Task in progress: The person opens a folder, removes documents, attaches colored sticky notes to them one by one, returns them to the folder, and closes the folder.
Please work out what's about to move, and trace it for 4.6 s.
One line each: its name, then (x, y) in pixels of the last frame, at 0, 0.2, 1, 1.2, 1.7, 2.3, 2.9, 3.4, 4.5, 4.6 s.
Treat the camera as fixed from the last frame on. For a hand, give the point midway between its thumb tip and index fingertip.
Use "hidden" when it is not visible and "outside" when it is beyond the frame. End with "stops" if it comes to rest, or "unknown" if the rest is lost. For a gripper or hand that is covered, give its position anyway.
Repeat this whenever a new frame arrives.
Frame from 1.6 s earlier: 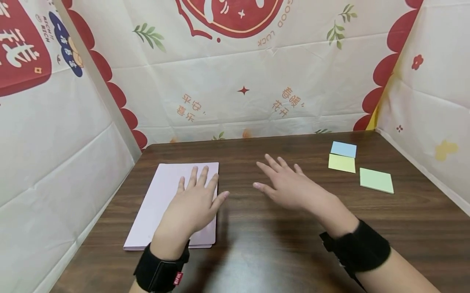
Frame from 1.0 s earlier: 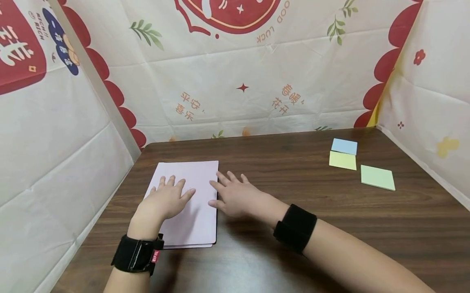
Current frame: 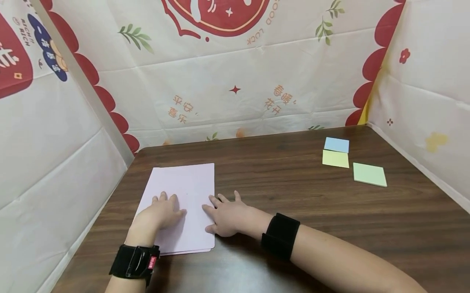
pink folder: (175, 207) (180, 208) (223, 211) (238, 212) (261, 215) (272, 217) (273, 218) (276, 213) (255, 203) (248, 206)
left hand: (187, 203) (193, 204) (237, 215) (250, 218) (272, 232) (284, 254) (279, 264) (292, 267) (259, 245) (250, 242)
right hand: (211, 219) (216, 220) (257, 225) (265, 223) (290, 232) (305, 239) (307, 239) (332, 203) (321, 244) (322, 243)

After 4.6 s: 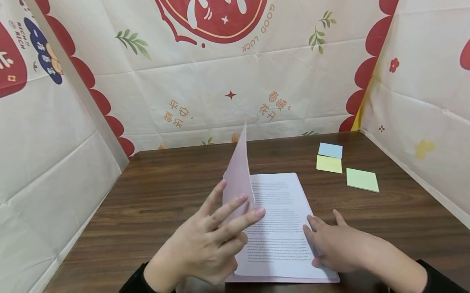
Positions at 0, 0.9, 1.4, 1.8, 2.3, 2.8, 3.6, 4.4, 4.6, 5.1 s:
pink folder: (241, 210) (227, 213) (232, 214) stops
left hand: (242, 246) (195, 218) (256, 253) (263, 261) stops
right hand: (315, 247) (317, 239) (317, 237) (317, 237) (280, 220) (251, 202) (250, 209) (249, 209) (249, 209) (243, 197)

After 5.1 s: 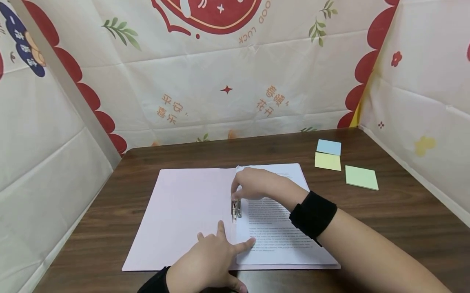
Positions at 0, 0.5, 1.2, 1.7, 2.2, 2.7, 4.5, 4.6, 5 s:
pink folder: (229, 215) (229, 215) (229, 215) (229, 215) (229, 215) (227, 214) (106, 212) (102, 211) (97, 213)
left hand: (259, 265) (260, 264) (258, 265) (258, 265) (246, 253) (156, 228) (51, 184) (78, 182) (237, 215)
right hand: (241, 196) (240, 185) (265, 203) (292, 229) (294, 230) unknown

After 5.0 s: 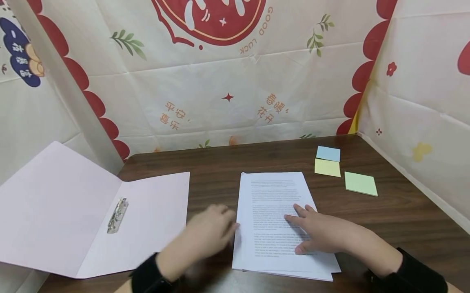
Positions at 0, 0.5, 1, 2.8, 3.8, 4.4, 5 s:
stack of printed documents: (279, 222) (276, 221) (276, 219) (268, 215) stops
green sticky note pad: (361, 184) (361, 184) (361, 184) (360, 176) (270, 209) (260, 199) (256, 201)
left hand: (238, 220) (260, 227) (264, 222) (266, 212) (278, 183) (265, 174) (263, 181)
right hand: (296, 235) (292, 236) (290, 235) (364, 166) (266, 200) (265, 202) (273, 190)

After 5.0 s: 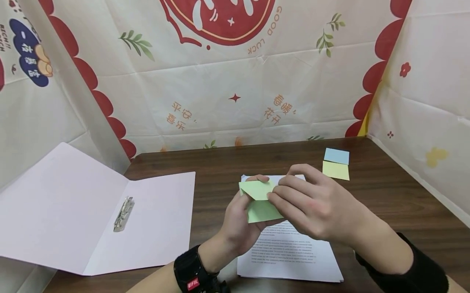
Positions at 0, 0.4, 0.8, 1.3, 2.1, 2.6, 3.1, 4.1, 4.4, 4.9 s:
green sticky note pad: (264, 208) (253, 198) (229, 158) (204, 156) (204, 163) stops
single green sticky note: (258, 190) (281, 171) (281, 169) (277, 171) (283, 163) (276, 166) (276, 194) (267, 246) (267, 246) (259, 250)
left hand: (270, 184) (260, 182) (236, 153) (205, 149) (224, 137) (264, 164) (270, 184) (258, 231) stops
right hand: (281, 195) (312, 180) (315, 175) (305, 177) (310, 171) (290, 185) (295, 184) (285, 234) (285, 229) (272, 249)

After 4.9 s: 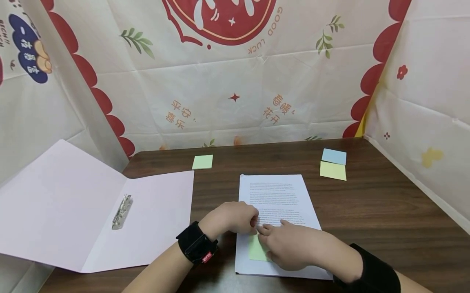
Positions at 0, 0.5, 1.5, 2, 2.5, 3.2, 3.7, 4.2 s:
yellow sticky note pad: (333, 171) (333, 171) (333, 171) (333, 186) (334, 186) (314, 172) (295, 187) (287, 181)
left hand: (259, 230) (259, 230) (259, 228) (260, 228) (277, 205) (286, 189) (292, 184) (284, 176)
right hand: (270, 247) (299, 247) (345, 190) (344, 189) (342, 187) (315, 180) (290, 186) (288, 188)

